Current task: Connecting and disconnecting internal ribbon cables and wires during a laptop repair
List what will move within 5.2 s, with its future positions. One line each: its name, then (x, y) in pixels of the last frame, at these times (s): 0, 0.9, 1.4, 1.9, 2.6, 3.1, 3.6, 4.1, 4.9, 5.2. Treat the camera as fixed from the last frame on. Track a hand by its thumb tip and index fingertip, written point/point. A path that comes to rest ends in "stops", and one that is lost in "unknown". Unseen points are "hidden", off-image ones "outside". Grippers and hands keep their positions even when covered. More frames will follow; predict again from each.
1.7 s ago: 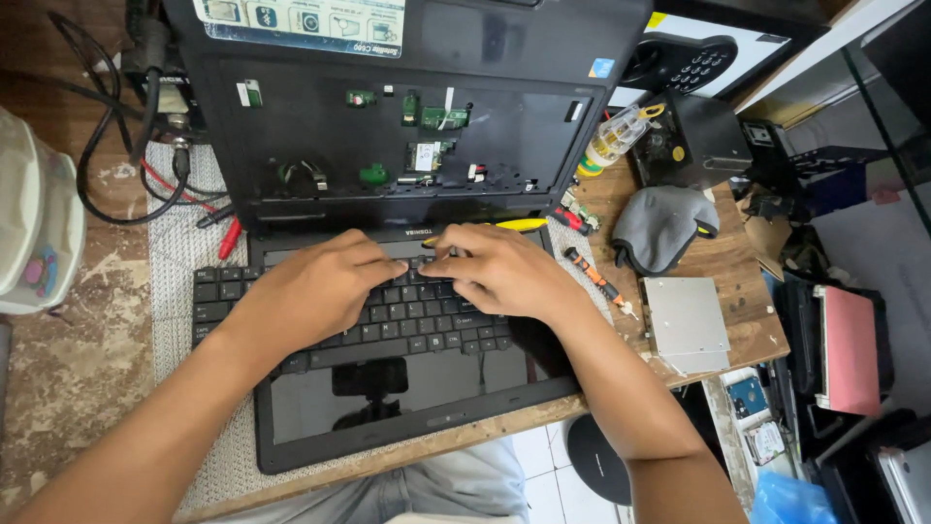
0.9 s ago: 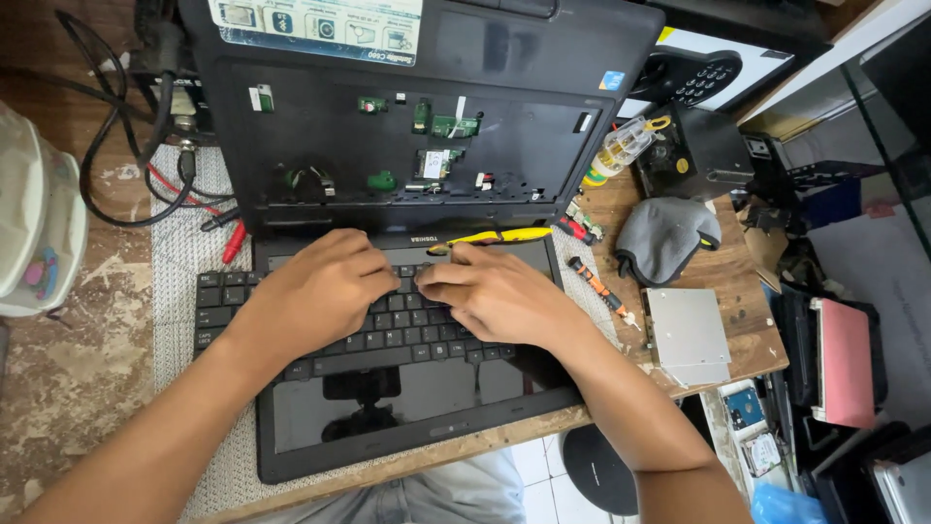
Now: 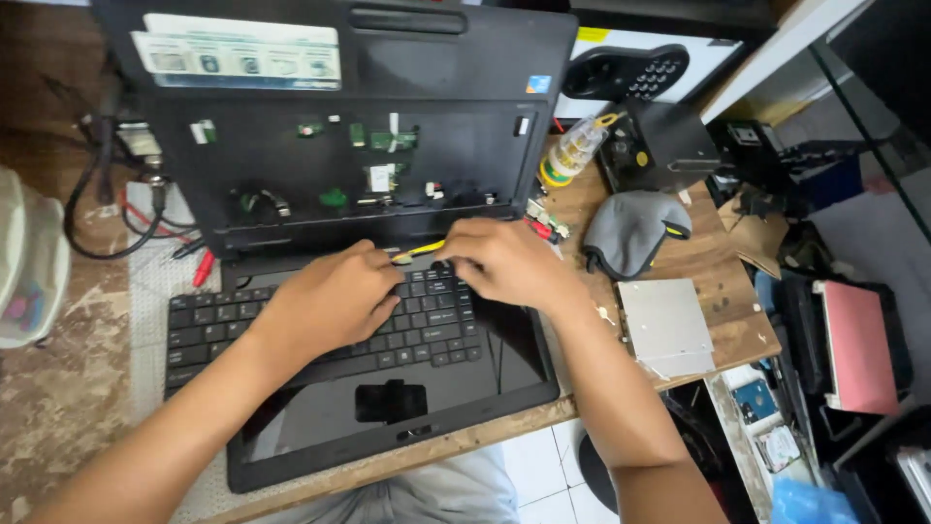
small yellow-handled brush: (433, 247) (457, 249) (428, 281) (399, 280) (396, 253) (362, 260) (361, 253) (359, 249) (383, 248) (382, 251)
left hand: (388, 301)/(387, 289) (388, 273)/(400, 265) (359, 261)/(376, 236) (359, 262)/(374, 235) (356, 263)/(372, 234) (374, 275)/(376, 235) (382, 272)/(381, 236) (377, 266)/(375, 226) (383, 268)/(377, 235) (386, 274)/(380, 237)
right hand: (455, 260)/(448, 267) (452, 249)/(455, 246) (437, 292)/(449, 292) (428, 293)/(441, 289) (421, 262)/(439, 261) (392, 263)/(408, 271) (398, 254)/(417, 264) (404, 250)/(421, 267) (405, 249)/(422, 261) (402, 257)/(418, 264)

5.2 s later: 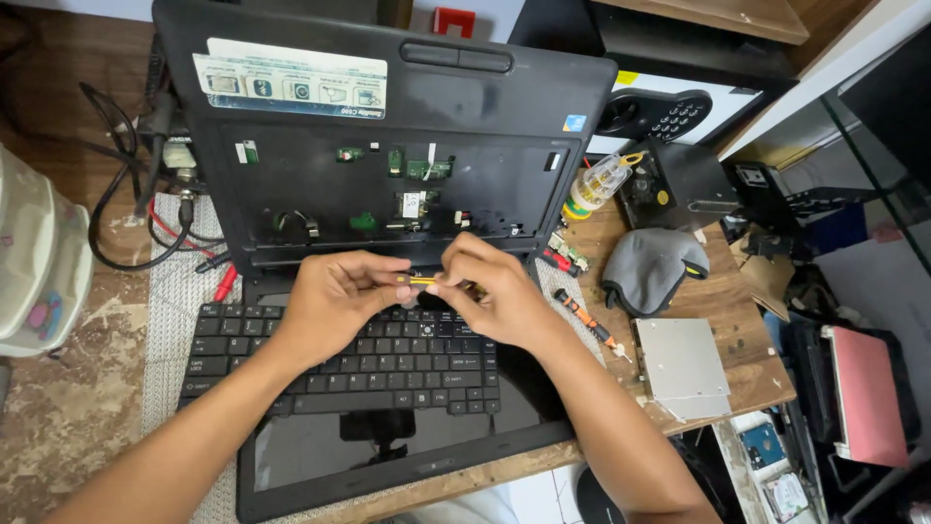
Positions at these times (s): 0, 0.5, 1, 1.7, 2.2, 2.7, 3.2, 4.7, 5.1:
small yellow-handled brush: (428, 281) (441, 263) (427, 277) (431, 279) (432, 274) (429, 271) (438, 285) (465, 294) (433, 279)
black keycap: (402, 281) (403, 280) (400, 280) (404, 279) (407, 278) (405, 276) (408, 279) (431, 294) (444, 301)
left hand: (413, 299)/(409, 263) (408, 290)/(408, 254) (407, 293)/(405, 252) (411, 289)/(406, 262) (413, 295)/(413, 266) (408, 290)/(408, 262) (410, 290)/(409, 263) (418, 349)/(425, 266) (406, 420)/(431, 294)
right hand: (432, 284)/(449, 292) (454, 264)/(466, 284) (442, 271)/(456, 296) (434, 281)/(452, 290) (435, 273)/(451, 285) (434, 273)/(451, 286) (439, 282)/(459, 291) (439, 301)/(432, 288) (452, 309)/(438, 295)

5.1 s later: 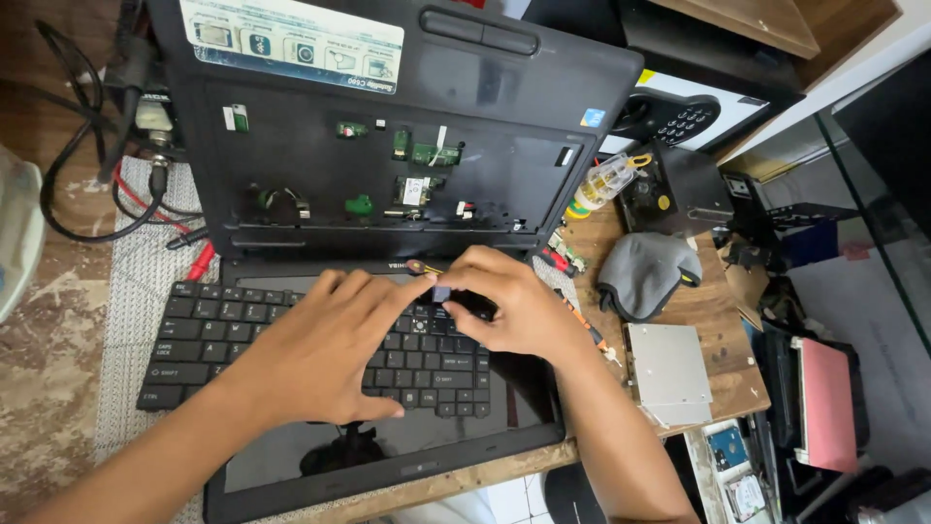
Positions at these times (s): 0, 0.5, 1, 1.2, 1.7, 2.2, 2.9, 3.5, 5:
small yellow-handled brush: (431, 271) (424, 264) (429, 266) (429, 266) (431, 269) (455, 275) (472, 282) (466, 281) (456, 302)
black keycap: (441, 294) hidden hidden hidden hidden hidden hidden hidden (406, 282)
left hand: (393, 418)/(427, 286) (386, 392)/(409, 270) (392, 393)/(399, 281) (391, 395)/(397, 282) (395, 393)/(399, 279) (412, 318)/(411, 293) (410, 301)/(413, 301) (411, 299)/(409, 304) (393, 275)/(411, 265)
right hand: (449, 303)/(435, 288) (420, 314)/(403, 291) (439, 322)/(413, 318) (441, 321)/(413, 315) (448, 325)/(411, 315) (468, 283)/(464, 280) (480, 295)/(482, 285) (481, 294)/(473, 283) (468, 306)/(484, 309)

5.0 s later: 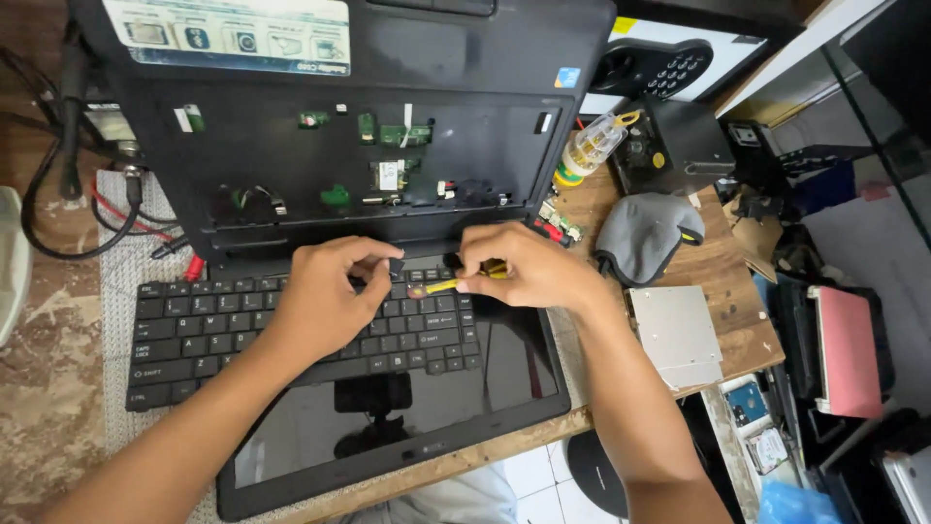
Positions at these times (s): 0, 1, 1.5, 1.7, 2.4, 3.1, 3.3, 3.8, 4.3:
small yellow-handled brush: (448, 284) (440, 276) (436, 261) (425, 255) (424, 254) (430, 236) (424, 265) (429, 257) (429, 243)
black keycap: (396, 269) (395, 268) (395, 264) (389, 256) (395, 258) (380, 262) (380, 265) (384, 263) (385, 254)
left hand: (382, 263)/(399, 251) (381, 267)/(396, 251) (385, 274)/(404, 248) (389, 281)/(393, 233) (395, 273)/(395, 243) (377, 273)/(384, 234) (378, 276)/(384, 226) (375, 275)/(379, 228) (380, 267)/(378, 228)
right hand: (461, 287)/(476, 288) (456, 280)/(468, 280) (446, 264)/(463, 268) (431, 262)/(447, 268) (431, 255)/(444, 263) (440, 241)/(453, 253) (428, 267)/(446, 273) (435, 254)/(456, 267) (436, 243)/(452, 250)

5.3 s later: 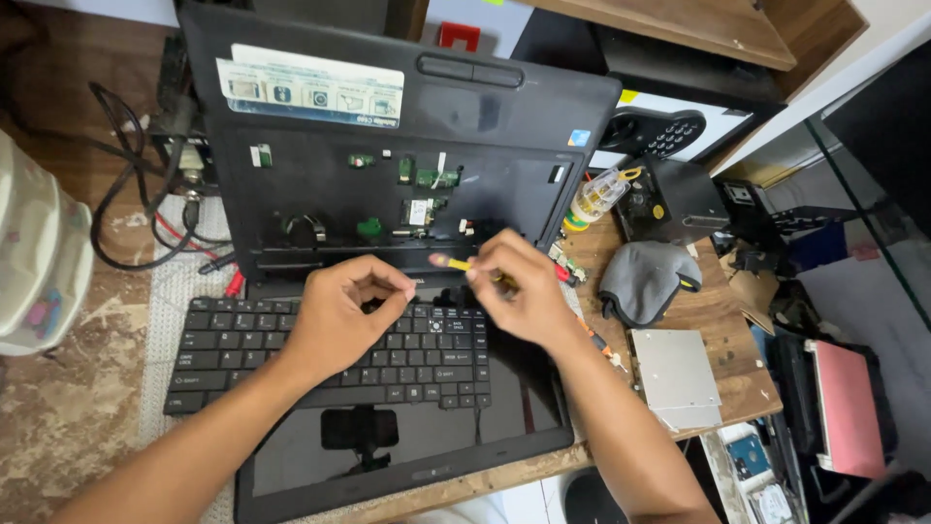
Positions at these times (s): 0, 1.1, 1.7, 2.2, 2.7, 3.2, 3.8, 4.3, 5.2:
small yellow-handled brush: (464, 265) (512, 281) (484, 290) (465, 293) (464, 292) (463, 297) (468, 288) (447, 263) (463, 286)
black keycap: (410, 288) hidden (430, 282) (435, 293) (434, 293) (436, 291) (431, 289) (437, 295) (431, 286)
left hand: (409, 295)/(413, 280) (430, 295)/(449, 288) (428, 295)/(426, 276) (432, 303)/(417, 271) (432, 300)/(436, 289) (431, 295)/(442, 272) (421, 287)/(425, 257) (436, 303)/(409, 292) (434, 293)/(404, 288)
right hand: (468, 269)/(478, 277) (509, 297)/(520, 290) (487, 296)/(488, 301) (460, 294)/(466, 302) (447, 294)/(439, 290) (442, 294)/(436, 283) (436, 296)/(443, 287) (454, 266)/(447, 274) (440, 294)/(437, 282)

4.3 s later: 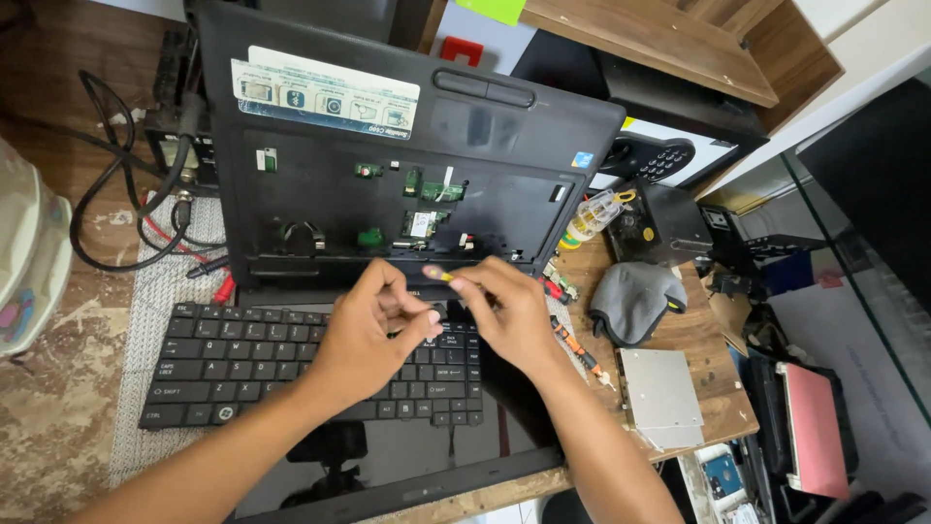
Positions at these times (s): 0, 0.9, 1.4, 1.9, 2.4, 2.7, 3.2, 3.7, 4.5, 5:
small yellow-handled brush: (448, 277) (463, 300) (467, 284) (467, 299) (460, 302) (461, 297) (473, 291) (459, 298) (471, 295) (464, 294)
black keycap: (435, 309) (429, 299) (433, 319) (430, 298) (428, 296) (427, 291) (421, 283) (426, 287) (421, 280) (428, 288)
left hand: (434, 317)/(407, 305) (432, 307)/(402, 301) (432, 330)/(404, 304) (424, 311)/(421, 272) (429, 310)/(430, 283) (426, 304)/(428, 276) (421, 293)/(421, 266) (424, 298)/(428, 272) (420, 295)/(421, 268) (429, 303)/(432, 275)
right hand: (455, 281)/(447, 288) (439, 308)/(438, 296) (465, 281)/(458, 291) (462, 298)/(465, 309) (455, 297)/(455, 312) (454, 294)/(454, 309) (469, 291)/(471, 306) (452, 294)/(448, 304) (463, 292)/(461, 298) (454, 293)/(449, 296)

